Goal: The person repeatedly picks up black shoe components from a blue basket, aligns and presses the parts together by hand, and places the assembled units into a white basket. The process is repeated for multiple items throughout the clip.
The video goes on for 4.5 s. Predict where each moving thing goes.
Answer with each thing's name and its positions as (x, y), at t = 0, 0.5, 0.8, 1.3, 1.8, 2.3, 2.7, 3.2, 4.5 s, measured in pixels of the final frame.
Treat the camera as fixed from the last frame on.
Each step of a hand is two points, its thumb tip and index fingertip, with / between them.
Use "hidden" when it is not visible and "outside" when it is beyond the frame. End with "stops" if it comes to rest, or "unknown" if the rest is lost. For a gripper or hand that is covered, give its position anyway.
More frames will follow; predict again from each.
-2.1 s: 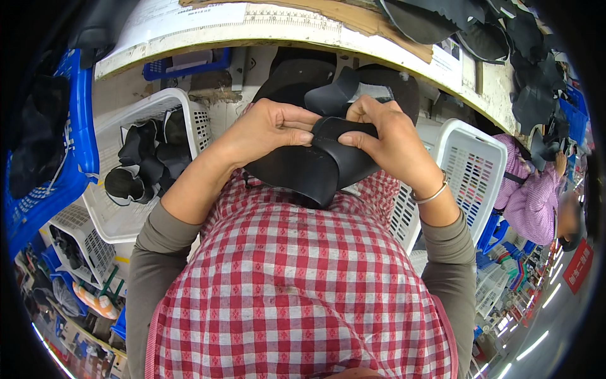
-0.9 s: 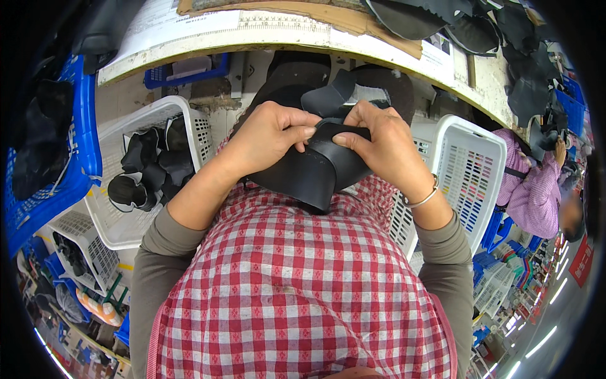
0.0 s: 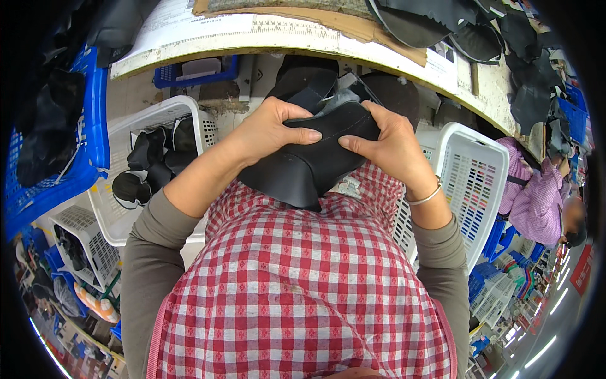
black leather shoe upper: (312, 147) (316, 145) (315, 150) (313, 153) (302, 146) (302, 141) (309, 158) (319, 168) (307, 151)
left hand: (320, 139)/(324, 130) (320, 139)/(327, 111) (319, 138)/(329, 114) (317, 135)/(325, 121) (340, 100)/(332, 112) (325, 98)/(333, 105) (327, 115)/(329, 102) (340, 135)/(345, 122) (315, 128)/(323, 113)
right hand: (346, 140)/(352, 109) (356, 127)/(362, 112) (352, 131)/(363, 117) (347, 128)/(355, 117) (330, 130)/(347, 115) (326, 125)/(344, 114) (331, 125)/(351, 102) (346, 149)/(363, 122) (334, 126)/(342, 115)

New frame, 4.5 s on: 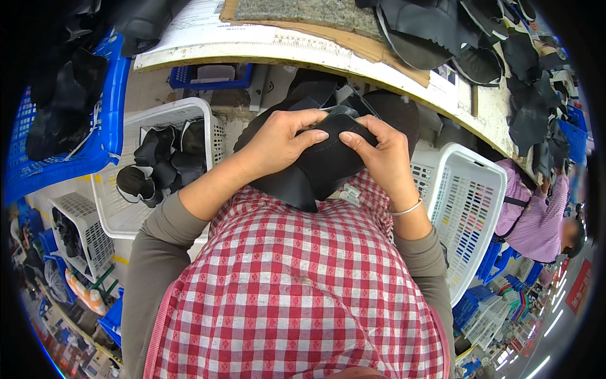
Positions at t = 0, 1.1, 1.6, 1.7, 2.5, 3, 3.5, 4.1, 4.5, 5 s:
black leather shoe upper: (314, 159) (369, 31) outside outside (308, 31) (308, 30) (301, 56) (322, 43) (354, 4) (284, 32)
left hand: (323, 138)/(332, 126) outside (339, 38)/(333, 6) (339, 49)/(339, 14) (261, 54)/(264, 37) (267, 88)/(274, 76) (262, 125)/(276, 93) (298, 75)/(316, 55) (381, 91)/(336, 47) (243, 62)/(247, 55)
right hand: (341, 137)/(348, 128) (406, 135)/(428, 123) (416, 36)/(430, 30) (390, 40)/(402, 38) (355, 71)/(353, 44) (347, 62)/(341, 44) (336, 101)/(326, 82) (347, 112)/(341, 79) (381, 14)/(385, 19) (343, 73)/(343, 59)

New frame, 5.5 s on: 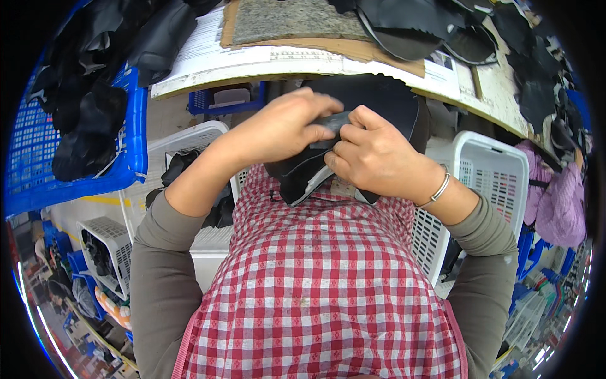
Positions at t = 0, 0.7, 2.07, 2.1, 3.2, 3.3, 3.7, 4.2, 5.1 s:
black leather shoe upper: (346, 118) (349, 141) (344, 142) (344, 141) (323, 150) (324, 151) (320, 149) (314, 140) (318, 146)
left hand: (326, 133)/(337, 106) (337, 153)/(343, 145) (334, 150)/(335, 150) (334, 149)/(333, 149) (293, 132)/(307, 125) (293, 131)/(308, 125) (289, 134)/(308, 127) (291, 139)/(288, 116) (300, 129)/(294, 129)
right hand: (346, 165)/(340, 157) (346, 164)/(361, 149) (356, 156)/(357, 146) (360, 154)/(358, 143) (331, 156)/(335, 145) (330, 156)/(335, 145) (326, 153)/(328, 144) (324, 135)/(324, 116) (317, 140)/(327, 128)

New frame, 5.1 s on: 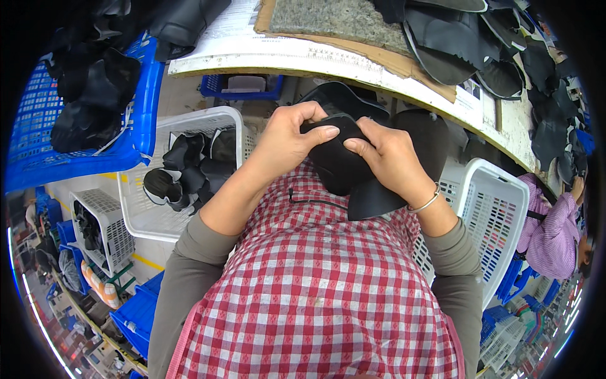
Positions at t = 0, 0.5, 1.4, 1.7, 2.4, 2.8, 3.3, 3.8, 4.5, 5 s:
black leather shoe upper: (346, 152) (346, 152) outside stops
black leather shoe upper: hidden hidden outside outside (256, 33) (206, 53) (212, 54) outside outside (345, 17)
left hand: (335, 133)/(328, 132) (339, 149)/(335, 141) (105, 39)/(83, 40) outside (306, 110)/(319, 90) (233, 86)/(224, 64) (192, 75)/(183, 67) outside (334, 28)/(338, 8) (303, 70)/(316, 54)
right hand: (348, 146)/(360, 136) (345, 159)/(358, 148) (328, 147)/(331, 143) (348, 110)/(351, 106) (307, 15)/(295, 11) (335, 12)/outside (329, 47)/(329, 27) (381, 57)/(389, 36) (390, 45)/(402, 30) (368, 71)/(361, 57)

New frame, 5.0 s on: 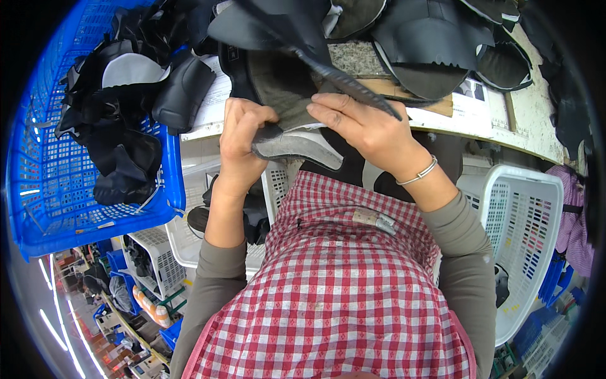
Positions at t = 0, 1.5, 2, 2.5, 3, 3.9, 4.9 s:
black leather shoe upper: (284, 81) (288, 93) (331, 71) (328, 63) (332, 51) (345, 153) (373, 179)
left hand: (275, 135)/(276, 121) (270, 114)/(282, 98) (370, 176)/(392, 160) (327, 124)/(336, 114) (329, 75)/(328, 60) (248, 150)/(277, 167) (358, 197)/(366, 190)
right hand: (334, 120)/(319, 111) (354, 117)/(338, 101) (384, 67)/(378, 74) (397, 72)/(382, 75) (382, 71)/(373, 67) (386, 214)/(386, 206) (371, 208)/(383, 199)

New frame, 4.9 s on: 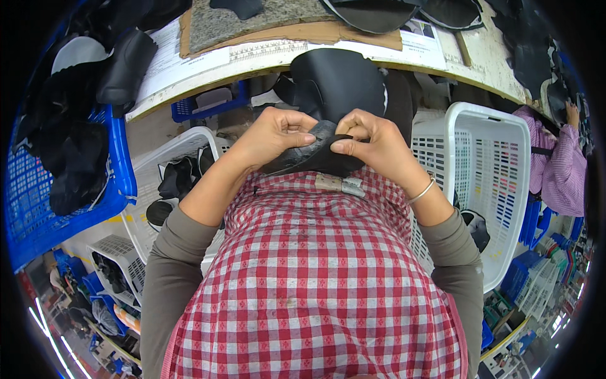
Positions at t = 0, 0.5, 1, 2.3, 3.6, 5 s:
black leather shoe upper: (327, 114) (325, 112) (323, 113) (324, 144) (327, 149) (242, 123)
left hand: (314, 138)/(322, 131) (310, 143)/(322, 129) (314, 137)/(323, 130) (311, 114)/(321, 116) (308, 134)/(300, 114) (220, 55)/(215, 78)
right hand: (330, 146)/(341, 136) (333, 141)/(350, 144) (331, 142)/(345, 145) (332, 156)/(338, 144) (324, 139)/(323, 130) (288, 152)/(287, 134)

